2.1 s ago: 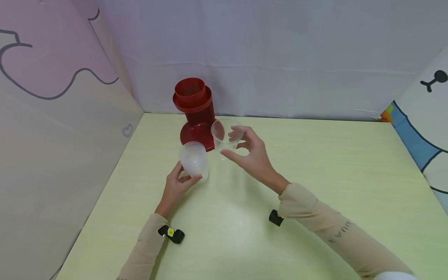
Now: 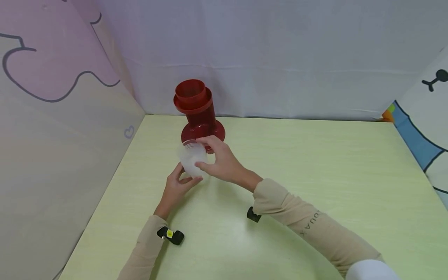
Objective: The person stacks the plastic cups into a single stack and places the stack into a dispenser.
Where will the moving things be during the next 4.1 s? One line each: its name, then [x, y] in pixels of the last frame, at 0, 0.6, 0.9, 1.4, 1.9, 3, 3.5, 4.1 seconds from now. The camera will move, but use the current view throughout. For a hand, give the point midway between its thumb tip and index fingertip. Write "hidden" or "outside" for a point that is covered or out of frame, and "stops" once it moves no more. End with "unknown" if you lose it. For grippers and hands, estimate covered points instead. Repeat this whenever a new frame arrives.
stack of translucent plastic cups: [195, 163] [194, 162] [194, 162] [193, 162] [195, 159] [193, 146] [192, 136] [192, 128]
left hand: [195, 168] [194, 168] [193, 168] [189, 167] [190, 164] [186, 150] [184, 141] [184, 130]
right hand: [194, 152] [195, 154] [196, 155] [197, 158] [200, 155] [199, 143] [198, 134] [198, 124]

